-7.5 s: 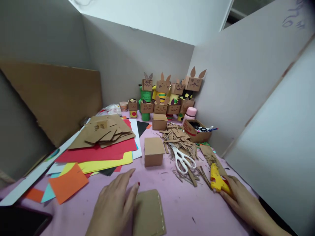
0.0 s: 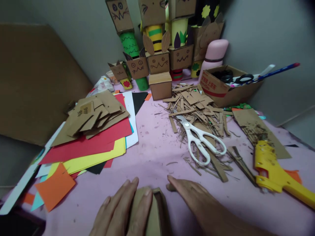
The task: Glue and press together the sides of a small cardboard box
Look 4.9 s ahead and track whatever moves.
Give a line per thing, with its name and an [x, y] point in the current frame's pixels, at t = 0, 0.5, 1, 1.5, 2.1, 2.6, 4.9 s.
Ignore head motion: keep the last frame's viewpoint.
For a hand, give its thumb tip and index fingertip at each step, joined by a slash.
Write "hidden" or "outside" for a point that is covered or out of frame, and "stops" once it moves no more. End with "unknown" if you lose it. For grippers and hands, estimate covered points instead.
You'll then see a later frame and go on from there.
small cardboard box: hidden outside [161, 235] outside outside outside hidden
right hand: [182, 229]/[163, 183] outside/[174, 171] outside/[174, 171] [201, 223]/[173, 174] [201, 224]/[174, 183] [199, 224]/[172, 184] unknown

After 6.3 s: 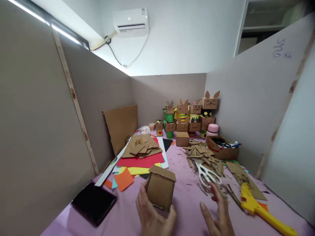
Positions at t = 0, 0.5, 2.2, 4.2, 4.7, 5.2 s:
small cardboard box: [160, 188] [172, 194] [187, 223] [188, 223] [184, 221] [187, 233]
left hand: [166, 200]/[141, 187] [179, 210]/[150, 194] outside/[165, 198] [189, 235]/[176, 201] outside/[179, 206] outside/[183, 207]
right hand: [204, 202]/[212, 184] [201, 203]/[206, 185] [166, 190]/[167, 170] [166, 200]/[164, 180] [165, 212]/[164, 184] [167, 213]/[165, 191]

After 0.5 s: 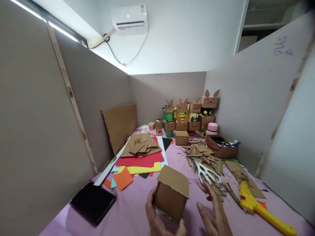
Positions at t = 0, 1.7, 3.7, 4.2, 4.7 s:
small cardboard box: [171, 193] [186, 222] [187, 221] [183, 220] [186, 232]
left hand: [178, 209]/[149, 193] outside/[164, 197] [188, 234]/[175, 200] outside/[178, 204] outside/[181, 206]
right hand: [200, 201]/[205, 183] [165, 189]/[166, 169] [165, 199]/[163, 179] [164, 211]/[162, 183] [166, 212]/[164, 190]

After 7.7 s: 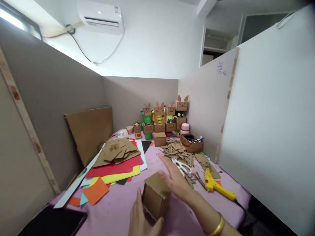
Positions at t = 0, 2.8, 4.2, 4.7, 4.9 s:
small cardboard box: [157, 195] [157, 185] [155, 184] [159, 184] [161, 182]
left hand: [155, 211]/[139, 188] [145, 178]/[147, 167] [144, 176]/[150, 171] [148, 185]/[145, 167] [142, 184]/[149, 169]
right hand: [157, 172]/[158, 158] [160, 175]/[157, 169] [163, 178]/[157, 166] [171, 166]/[161, 159] [174, 173]/[167, 157]

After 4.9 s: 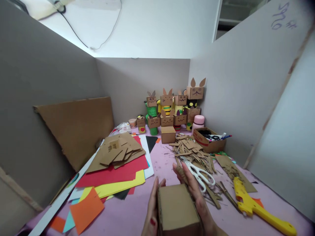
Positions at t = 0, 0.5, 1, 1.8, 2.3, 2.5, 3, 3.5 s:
small cardboard box: [177, 211] [175, 217] [167, 211] [165, 207] [167, 193] [169, 191] [171, 199] [166, 202]
left hand: [147, 217]/[157, 182] [159, 206]/[162, 199] [146, 188]/[156, 182] [146, 183]/[153, 179] [150, 190]/[148, 184] [161, 196]/[151, 183] [153, 195]/[155, 182] [147, 195]/[148, 180]
right hand: [199, 199]/[183, 167] [186, 198]/[176, 175] [183, 188]/[175, 169] [187, 174]/[174, 167] [192, 172]/[177, 166] [197, 168]/[182, 162] [182, 178]/[169, 172] [173, 185]/[166, 178]

